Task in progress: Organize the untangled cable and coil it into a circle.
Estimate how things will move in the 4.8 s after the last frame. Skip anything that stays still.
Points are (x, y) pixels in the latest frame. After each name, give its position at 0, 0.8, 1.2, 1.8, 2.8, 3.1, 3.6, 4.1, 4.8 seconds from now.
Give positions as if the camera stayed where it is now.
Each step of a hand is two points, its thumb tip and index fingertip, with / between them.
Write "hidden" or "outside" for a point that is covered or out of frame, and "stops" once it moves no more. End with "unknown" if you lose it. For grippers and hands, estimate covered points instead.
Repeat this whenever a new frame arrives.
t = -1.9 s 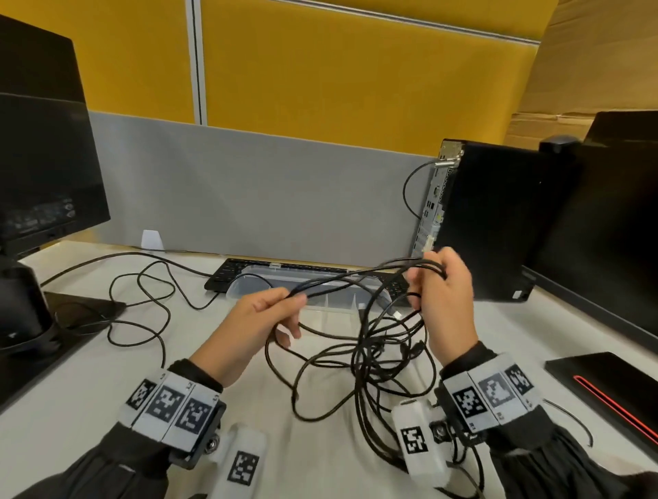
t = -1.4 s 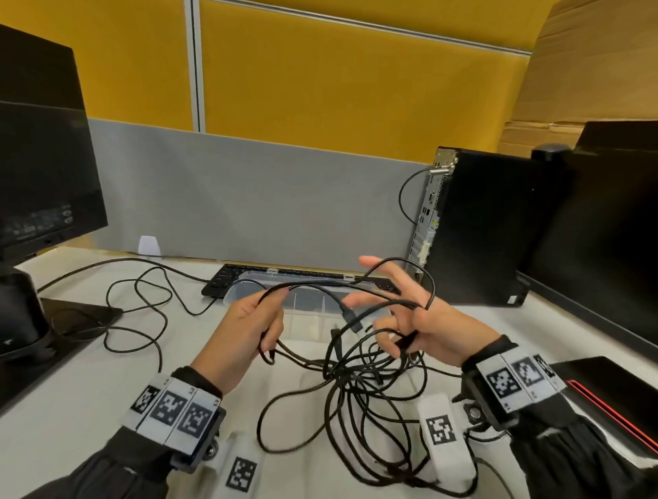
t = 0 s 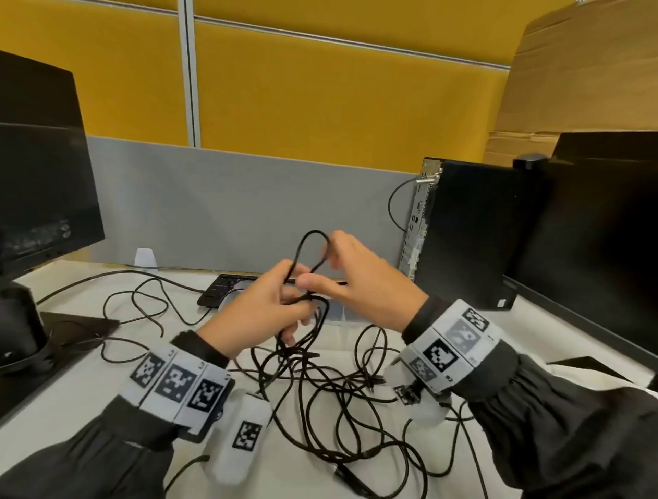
tangled bundle of black cables: (324, 386) (317, 377) (302, 372) (288, 366) (307, 369) (305, 380) (297, 386) (314, 387) (325, 409)
long black USB cable: hidden hidden hidden hidden hidden (367, 279) (416, 266) (439, 254) (481, 232)
left hand: (312, 305)/(314, 280) (292, 282)/(293, 254) (277, 274)/(291, 261) (257, 271)/(267, 247) (240, 276)/(242, 261) (238, 277)/(243, 265) (239, 276)/(241, 294) (296, 260)/(292, 292) (263, 284)/(255, 309)
right hand: (296, 276)/(322, 262) (347, 269)/(339, 263) (320, 275)/(321, 282) (302, 300)/(294, 319) (384, 264)/(363, 278) (391, 282)/(378, 272) (478, 251)/(474, 254) (294, 270)/(310, 286) (577, 157)/(551, 174)

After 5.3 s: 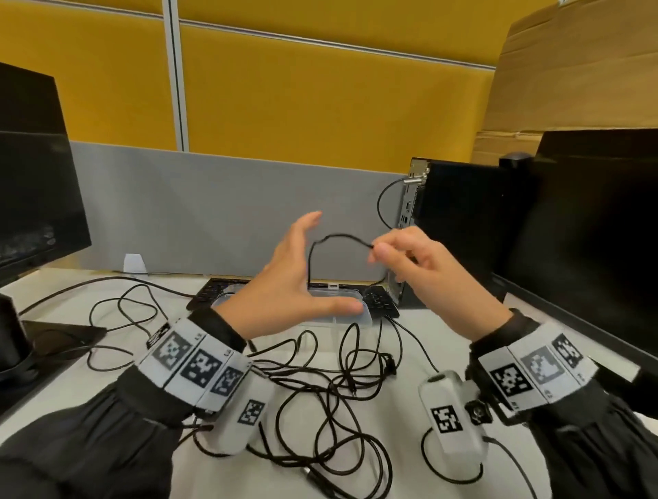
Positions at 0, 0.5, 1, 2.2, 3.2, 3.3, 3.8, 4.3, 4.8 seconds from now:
tangled bundle of black cables: (324, 406) (324, 406) (324, 406) (324, 406) (324, 406) (324, 406) (324, 406) (345, 403) (396, 384)
long black USB cable: (344, 239) (342, 242) (250, 227) (266, 238) (117, 331) (110, 349) (125, 338) stops
left hand: (365, 299)/(326, 210) (353, 246)/(351, 267) (178, 140)/(195, 174) (340, 301)/(340, 263) (83, 288)/(71, 252) (109, 333)/(104, 278) (249, 408)/(268, 377) (282, 371)/(268, 357) (281, 299)/(284, 313)
right hand: (375, 248)/(363, 264) (380, 228)/(365, 200) (368, 288)/(386, 319) (302, 196)/(309, 223) (350, 399)/(347, 384) (346, 398)/(343, 379) (309, 373)/(307, 318) (350, 350)/(359, 363) (395, 316)/(392, 326)

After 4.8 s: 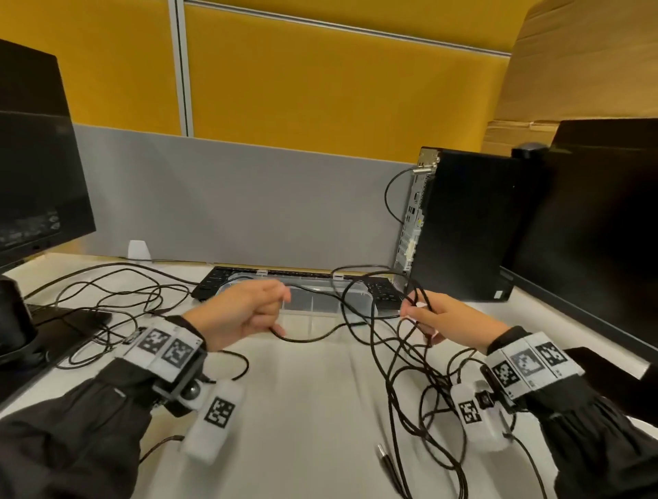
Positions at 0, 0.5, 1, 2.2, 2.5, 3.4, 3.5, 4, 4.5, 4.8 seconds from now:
tangled bundle of black cables: (411, 376) (493, 423) (493, 423) (493, 423) (462, 422) (465, 415) (456, 413) (381, 394) stops
thin black cable: (319, 334) (280, 245) (275, 250) (379, 268) (363, 240) (400, 305) (393, 272) (300, 213) (287, 223) (284, 225)
left hand: (287, 288)/(290, 302) (203, 203)/(222, 214) (197, 191)/(219, 202) (393, 279)/(377, 266) (311, 184)/(296, 211) (400, 276)/(381, 283) (362, 227)/(346, 243) (253, 176)/(231, 189) (241, 177)/(230, 188) (238, 185)/(220, 198)
right hand: (402, 307)/(399, 317) (476, 323)/(490, 315) (395, 350)/(385, 322) (377, 262)/(375, 279) (413, 360)/(418, 377) (409, 326)/(416, 338) (420, 350)/(427, 361) (403, 330)/(402, 329) (368, 350)/(367, 363) (372, 349)/(383, 360)

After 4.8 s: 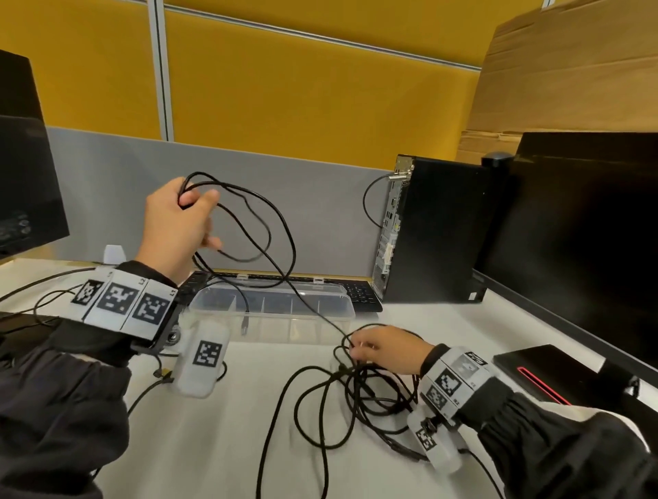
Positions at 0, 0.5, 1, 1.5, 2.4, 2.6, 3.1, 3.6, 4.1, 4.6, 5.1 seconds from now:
tangled bundle of black cables: (355, 396) (343, 365) (328, 359) (313, 386) (294, 418) (299, 416) (318, 379) (323, 381) (329, 398) (356, 331) (331, 396)
thin black cable: (247, 228) (344, 261) (374, 246) (429, 222) (86, 229) (117, 306) stops
smooth black cable: hidden hidden hidden hidden hidden hidden hidden (372, 294) (377, 277) (493, 244) (434, 217)
left hand: (214, 190)/(195, 202) (362, 329)/(332, 316) (327, 345)/(320, 315) (314, 317)/(293, 300) (181, 259)/(143, 246) (182, 272)/(142, 273) (278, 315)/(287, 321) (263, 312)/(268, 320) (329, 317)/(329, 272) (237, 274)/(212, 290) (256, 261)/(251, 266)
right hand: (348, 350)/(359, 360) (372, 283)/(376, 298) (415, 260)/(406, 273) (490, 232)/(478, 232) (303, 386)/(293, 349) (313, 371)/(292, 347) (349, 304)/(338, 287) (393, 288)/(387, 299) (386, 265)/(378, 280) (575, 245)/(563, 239) (488, 214)/(475, 221)

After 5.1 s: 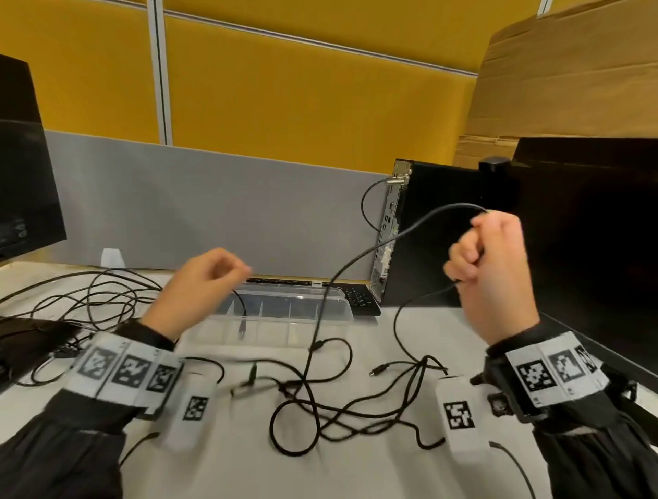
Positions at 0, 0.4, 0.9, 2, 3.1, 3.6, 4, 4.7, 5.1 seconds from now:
tangled bundle of black cables: (329, 401) (335, 419) (332, 425) (338, 414) (337, 387) (336, 387) (337, 393) (325, 389) (332, 391)
smooth black cable: (432, 221) (430, 225) (394, 291) (429, 253) (393, 288) (410, 285) (407, 289) (494, 280) (436, 336)
left hand: (254, 265)/(249, 270) (319, 319)/(316, 347) (330, 358)/(329, 359) (314, 324)/(311, 330) (301, 285)/(292, 279) (306, 289)/(312, 292) (318, 296)/(316, 296) (287, 296)/(282, 303) (308, 319)/(299, 307)
right hand: (485, 218)/(473, 226) (480, 203)/(471, 202) (335, 292)/(359, 307) (429, 234)/(426, 264) (378, 262)/(359, 282) (409, 254)/(388, 270) (400, 258)/(383, 277) (481, 248)/(473, 256) (412, 301)/(418, 318)

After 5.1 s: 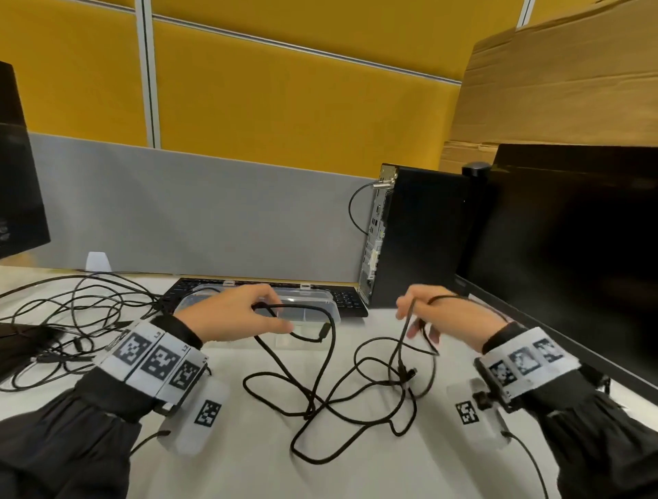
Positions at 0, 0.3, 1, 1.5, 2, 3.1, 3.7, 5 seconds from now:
tangled bundle of black cables: (319, 391) (314, 398) (316, 398) (306, 376) (308, 387) (308, 387) (302, 356) (346, 343)
smooth black cable: (416, 334) (386, 351) (427, 285) (474, 246) (356, 258) (103, 314) (108, 335) (108, 335)
left hand: (294, 320)/(285, 308) (302, 326)/(290, 334) (277, 346)/(264, 371) (265, 362)/(262, 366) (293, 247)/(310, 215) (141, 332)/(105, 317) (273, 301)/(278, 282) (348, 384)/(325, 347)
right hand: (395, 301)/(402, 317) (356, 345)/(365, 327) (408, 277)/(408, 286) (460, 224)/(453, 225) (323, 240)/(318, 261) (280, 373)/(280, 361) (293, 294)/(293, 318) (402, 232)/(388, 244)

